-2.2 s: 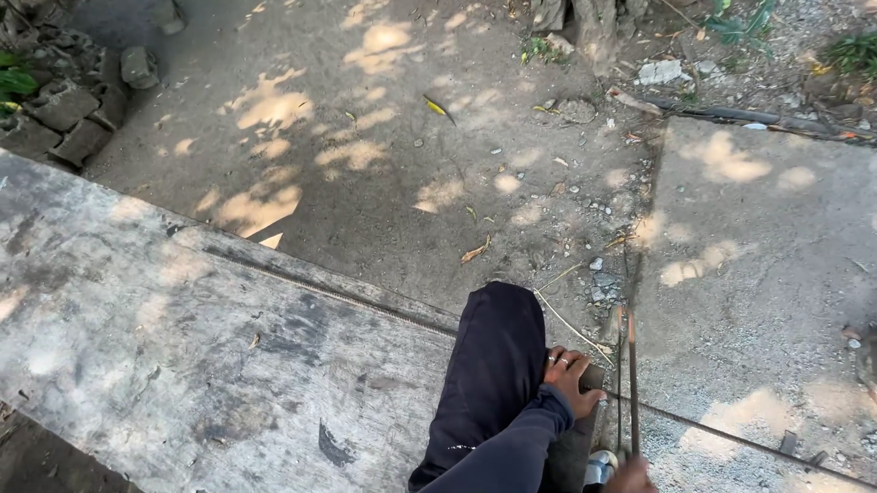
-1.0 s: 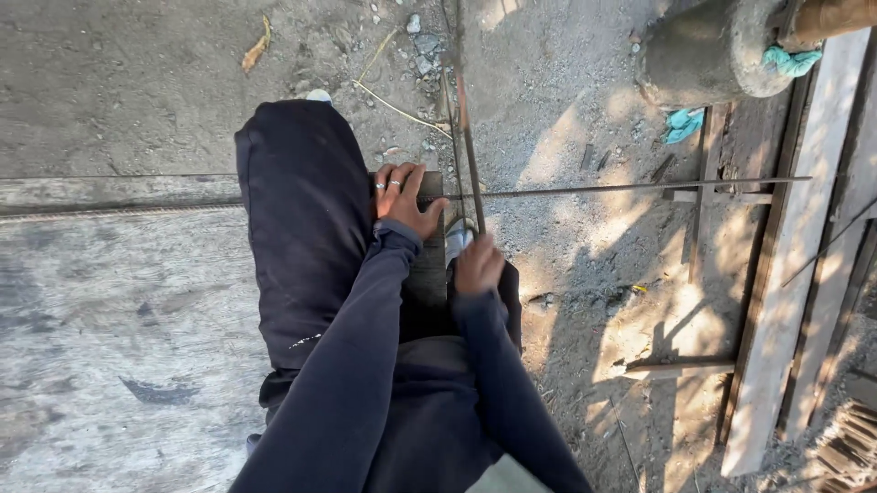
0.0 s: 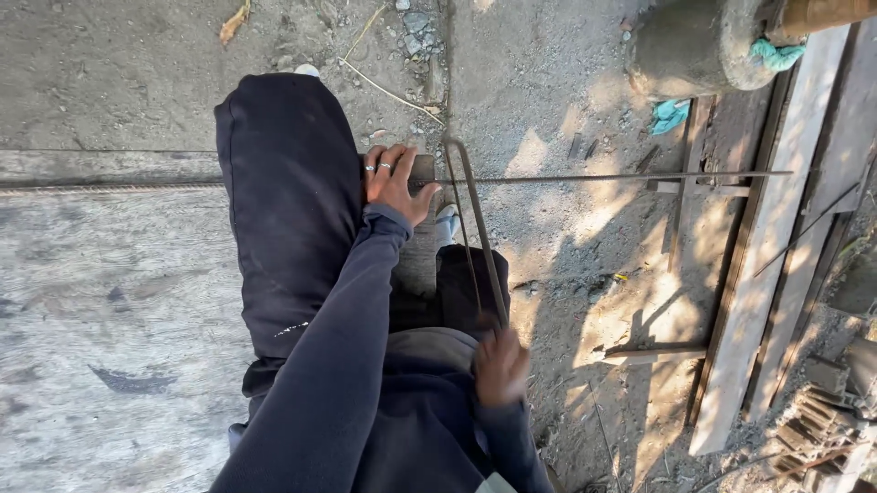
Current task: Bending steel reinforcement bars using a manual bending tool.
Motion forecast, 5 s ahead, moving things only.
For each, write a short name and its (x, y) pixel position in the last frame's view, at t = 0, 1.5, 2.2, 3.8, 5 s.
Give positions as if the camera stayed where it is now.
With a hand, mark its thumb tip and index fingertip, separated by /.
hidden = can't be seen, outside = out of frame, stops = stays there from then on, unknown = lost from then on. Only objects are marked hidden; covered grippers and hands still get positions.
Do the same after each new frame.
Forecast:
rusty metal hacksaw: (482, 240) (459, 112) (485, 260) (457, 125) (592, 201)
left hand: (438, 185)/(417, 149) (438, 183)/(413, 147) (439, 185)/(417, 147) (428, 182)/(406, 145) (499, 338)/(512, 290)
right hand: (512, 327)/(505, 341) (479, 188)/(452, 216) (517, 357)/(498, 385) (479, 216)/(455, 242) (605, 382)/(544, 396)

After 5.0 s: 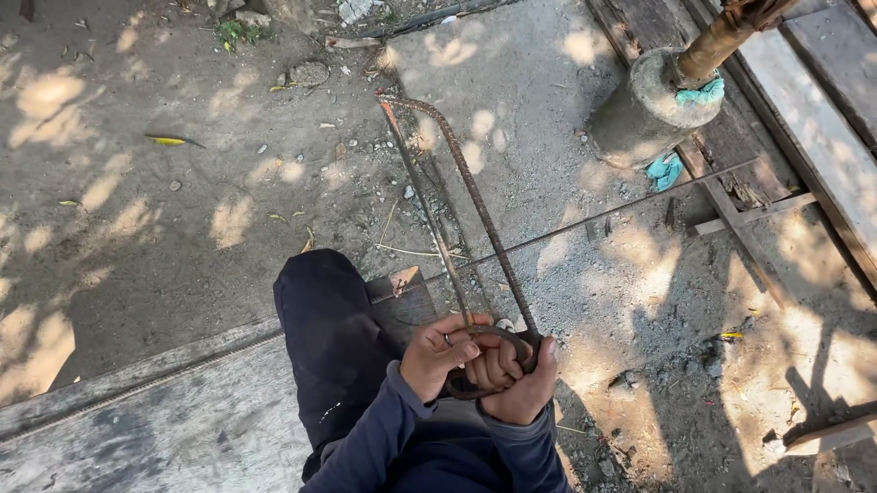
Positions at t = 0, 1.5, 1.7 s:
rusty metal hacksaw: (480, 219) (445, 219) (457, 230)
left hand: (472, 347)/(483, 315) (451, 326)/(463, 306) (450, 330)/(464, 314)

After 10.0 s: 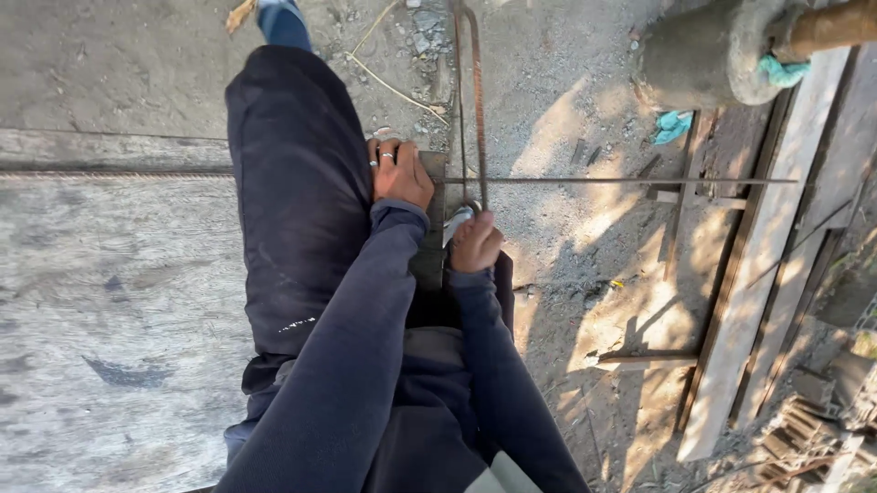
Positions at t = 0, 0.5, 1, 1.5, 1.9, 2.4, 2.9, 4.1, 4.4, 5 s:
rusty metal hacksaw: (480, 120) (483, 180) (482, 167) (476, 136) (510, 268) (452, 107) (504, 270) (499, 273) (478, 188) (469, 139)
right hand: (488, 215)/(465, 234) (502, 255)/(480, 290) (513, 261)/(494, 254) (498, 204)/(470, 240) (549, 365)/(514, 396) (481, 155)/(462, 199) (537, 358)/(516, 387) (530, 367)/(512, 389) (517, 290)/(496, 277) (495, 193)/(467, 226)

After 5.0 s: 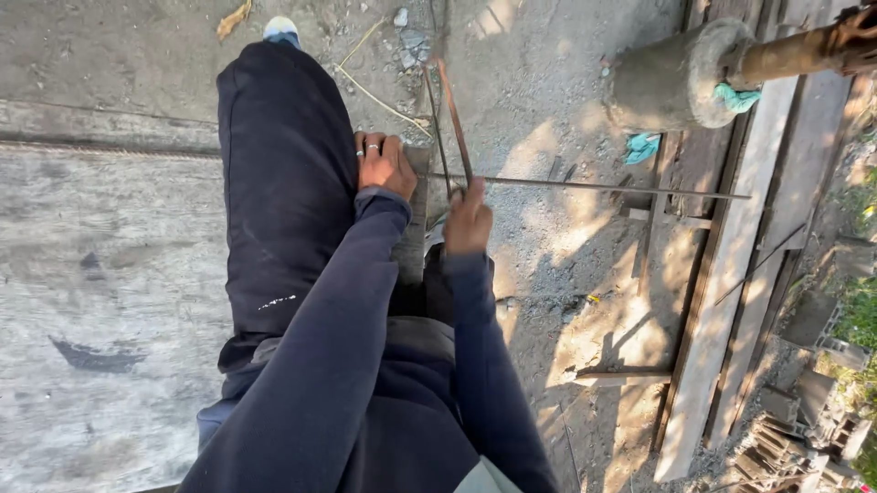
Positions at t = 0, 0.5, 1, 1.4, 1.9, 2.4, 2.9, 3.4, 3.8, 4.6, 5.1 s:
rusty metal hacksaw: (458, 130) (481, 243) (445, 112) (461, 167) (482, 232) (442, 118) (483, 263) (456, 121) (451, 137) (449, 119) (459, 196)
right hand: (482, 182)/(454, 215) (503, 323)/(488, 340) (467, 145)/(461, 165) (478, 259)/(465, 249) (503, 325)/(493, 340) (460, 159)/(458, 153) (504, 353)/(476, 374) (472, 211)/(443, 224) (472, 198)/(442, 230) (465, 189)/(440, 212) (491, 291)/(475, 283)

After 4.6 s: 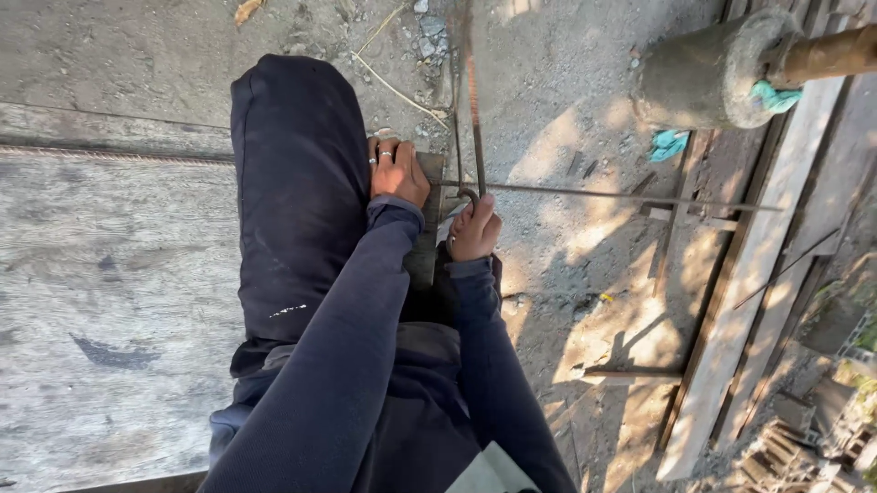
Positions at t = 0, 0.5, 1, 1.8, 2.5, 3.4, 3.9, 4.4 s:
rusty metal hacksaw: (476, 123) (483, 202) (479, 153) (483, 224) (474, 129) (491, 197) (476, 137) (506, 287)
right hand: (490, 196)/(463, 219) (512, 301)/(495, 292) (492, 247)/(471, 258) (512, 315)/(494, 309) (492, 162)/(465, 205) (502, 291)/(485, 304) (481, 184)/(499, 162) (533, 390)/(510, 365)

